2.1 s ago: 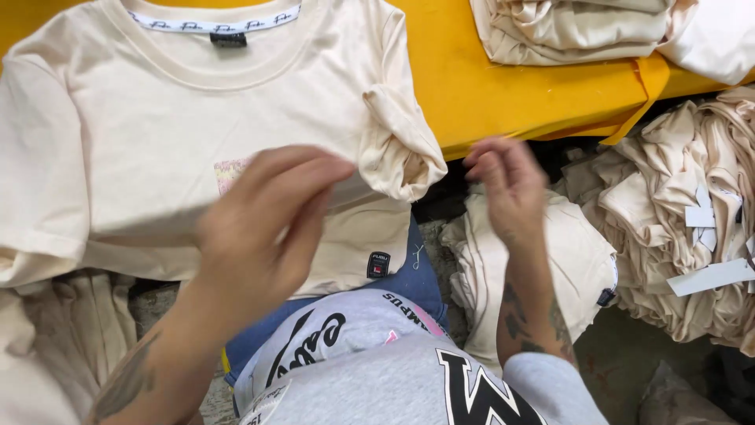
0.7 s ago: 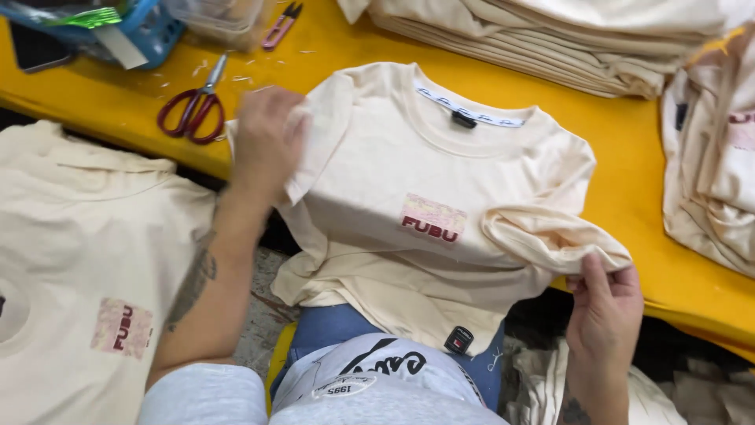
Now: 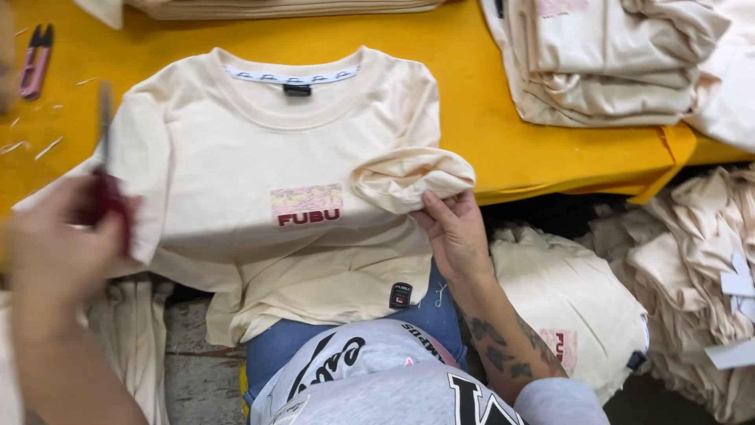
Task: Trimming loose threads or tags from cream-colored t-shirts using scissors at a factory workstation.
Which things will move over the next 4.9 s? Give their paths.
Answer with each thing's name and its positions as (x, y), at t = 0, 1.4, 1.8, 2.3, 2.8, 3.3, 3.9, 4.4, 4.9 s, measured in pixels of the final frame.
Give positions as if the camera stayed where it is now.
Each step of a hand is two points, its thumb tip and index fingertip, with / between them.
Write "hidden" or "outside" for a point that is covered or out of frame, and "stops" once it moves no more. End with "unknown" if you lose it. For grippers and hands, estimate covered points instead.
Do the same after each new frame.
cream FUBU t-shirt: (289, 195) (291, 179) stops
red-handled scissors: (106, 183) (351, 207) (353, 209) (349, 203) (350, 210) (346, 202) (352, 197) (359, 191) (368, 190)
left hand: (129, 205)/(108, 184) (322, 212)/(334, 187) (322, 214)/(336, 188) (319, 211)/(332, 188) (318, 220)/(332, 194) (315, 213)/(333, 183) (325, 200)/(338, 179) (336, 193)/(347, 170) (342, 193)/(355, 169)
right hand: (428, 196)/(442, 174) (420, 205)/(456, 161) (428, 199)/(457, 159) (427, 200)/(456, 158) (424, 203)/(466, 151) (447, 189)/(462, 157) (457, 186)/(476, 156) stops

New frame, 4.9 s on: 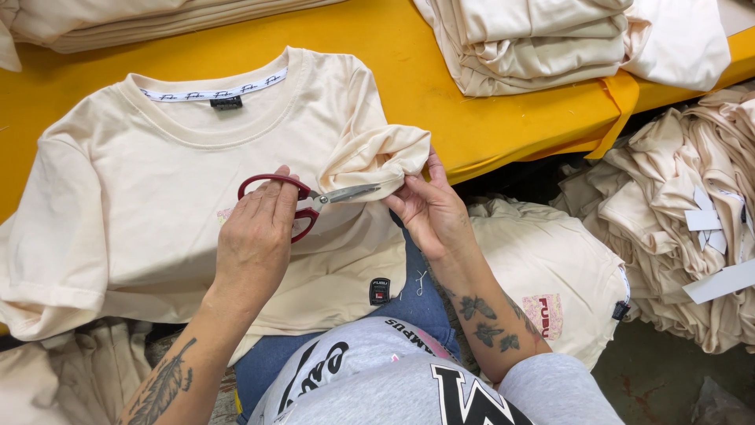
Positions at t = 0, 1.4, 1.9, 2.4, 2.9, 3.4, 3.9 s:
cream FUBU t-shirt: (230, 195) (248, 222) (257, 298) (217, 62) (175, 60) (184, 83) (201, 74)
red-handled scissors: (309, 199) outside stops
left hand: (288, 205)/(294, 179) (113, 313)/(73, 321) (16, 350)/outside unknown
right hand: (409, 177)/(420, 142) (409, 227)/(423, 196) (534, 215)/(512, 179) outside (386, 79)/(383, 52) (425, 72)/(420, 58) (404, 86)/(415, 58)

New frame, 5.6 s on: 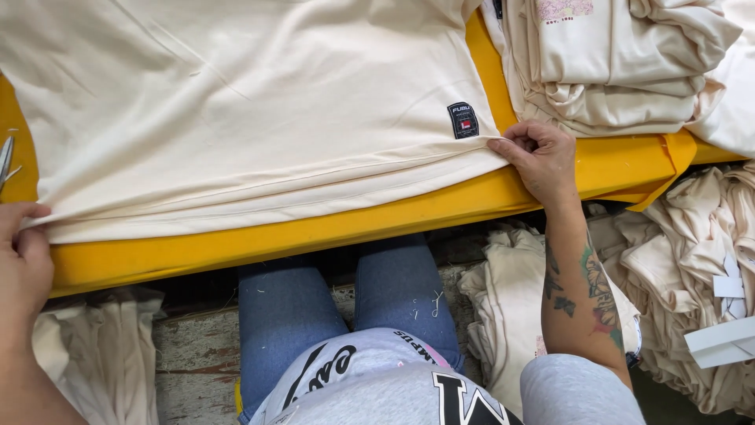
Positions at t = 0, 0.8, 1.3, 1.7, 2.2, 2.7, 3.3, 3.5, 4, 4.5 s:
cream FUBU t-shirt: (260, 89) (238, 88) (226, 91) (226, 91) (226, 91) (226, 91) (214, 84) (228, 75) (221, 72) (227, 64)
left hand: (27, 228)/(45, 212) (176, 244)/(170, 230) (198, 230)/(181, 194) (125, 232)/(93, 197) (125, 227)/(97, 194) (105, 231)/(81, 202) (21, 244)/outside (46, 226)/(42, 217) (25, 205)/(52, 219) (58, 217)/(72, 235)
right hand: (489, 140)/(503, 142) (461, 153)/(487, 122) (335, 216)/(341, 155) (415, 193)/(440, 138) (243, 255)/(234, 178) (278, 268)/(248, 206) (285, 267)/(254, 211) (282, 273)/(257, 210) (278, 217)/(282, 173) (280, 163)/(297, 107)

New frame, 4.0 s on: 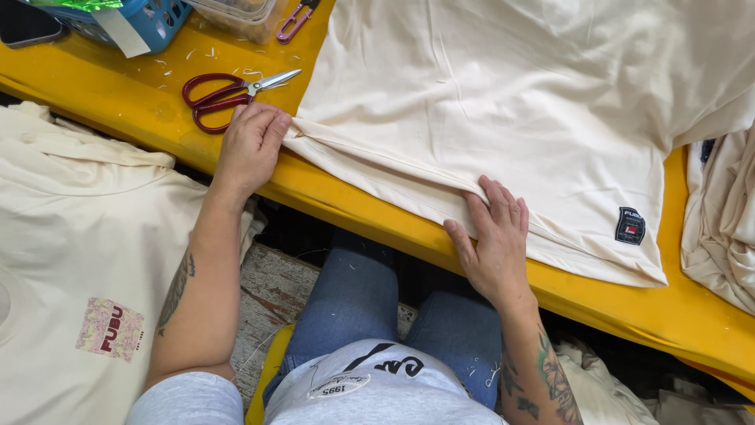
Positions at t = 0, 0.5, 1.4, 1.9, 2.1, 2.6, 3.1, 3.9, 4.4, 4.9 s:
cream FUBU t-shirt: (495, 100) (497, 96) (493, 106) (494, 109) (497, 112) (487, 114) (489, 110) (496, 105) (496, 107) (488, 113)
left hand: (287, 116)/(287, 133) (307, 136)/(296, 152) (265, 128)/(272, 119) (267, 128)/(273, 120) (267, 128)/(273, 121) (261, 128)/(268, 120) (265, 129)/(272, 120) (298, 136)/(299, 136) (295, 133)/(298, 136) (293, 128)/(294, 133)
right hand: (446, 223)/(464, 192) (471, 183)/(507, 149) (555, 211)/(551, 204) (658, 250)/(657, 247) (653, 247)/(653, 245) (720, 280)/(694, 261) (632, 264)/(657, 249) (671, 232)/(670, 251) (688, 240)/(683, 256) (683, 239)/(675, 252)

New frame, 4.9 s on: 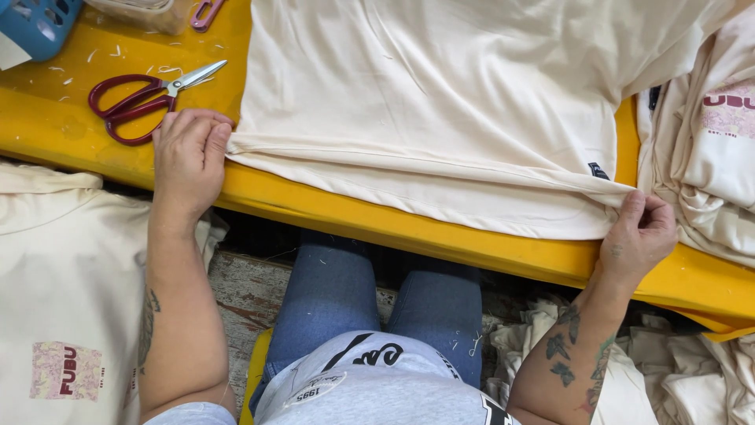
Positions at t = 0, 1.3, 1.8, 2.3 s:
cream FUBU t-shirt: (436, 83) (438, 81) (439, 82) (443, 227)
left hand: (225, 126)/(229, 131) (210, 131)/(216, 122) (208, 127)/(210, 119) (106, 195)/(146, 179)
right hand: (640, 188)/(633, 201) (587, 207)/(604, 208) (606, 216)/(611, 205) (743, 418)/(746, 362)

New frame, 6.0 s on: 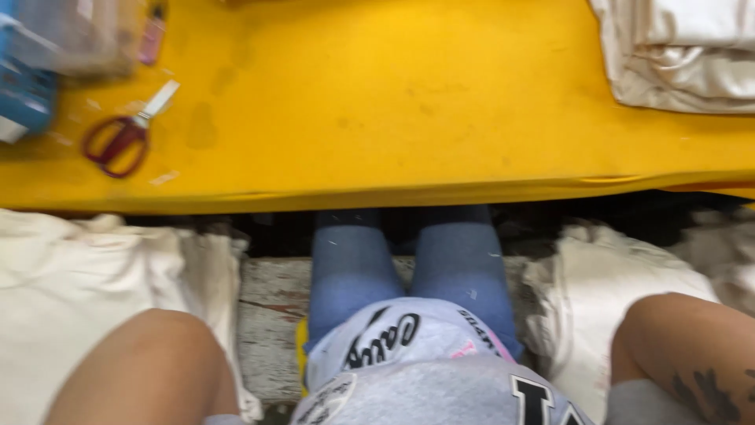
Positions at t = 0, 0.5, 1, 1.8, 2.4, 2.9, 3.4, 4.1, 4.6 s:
cream FUBU t-shirt: (602, 301) (602, 301) (602, 301) (623, 337) (648, 324) (314, 259) (448, 28) (441, 24) (395, 62)

